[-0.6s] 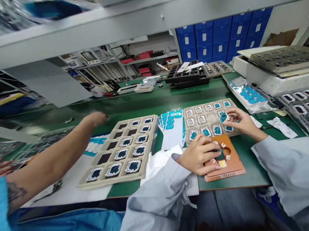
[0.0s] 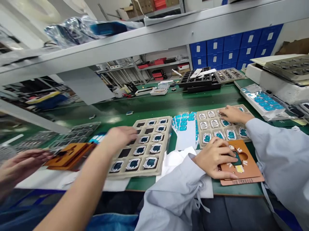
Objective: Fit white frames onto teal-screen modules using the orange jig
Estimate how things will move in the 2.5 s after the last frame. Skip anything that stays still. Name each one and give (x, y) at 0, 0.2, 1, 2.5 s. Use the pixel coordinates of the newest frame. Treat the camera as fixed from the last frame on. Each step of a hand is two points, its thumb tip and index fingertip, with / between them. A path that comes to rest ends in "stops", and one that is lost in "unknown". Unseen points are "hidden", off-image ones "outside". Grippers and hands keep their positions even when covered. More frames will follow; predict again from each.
white plastic frame: (221, 112) (221, 112) (244, 148) (242, 151)
teal screen module: (236, 158) (236, 158) (235, 157) (241, 150)
left hand: (239, 182)/(237, 163) (238, 180)/(238, 165) (236, 172)/(237, 161) (213, 134)/(211, 121)
right hand: (221, 117)/(219, 115) (220, 115)/(218, 114) (249, 157)/(247, 148) (247, 160)/(240, 143)

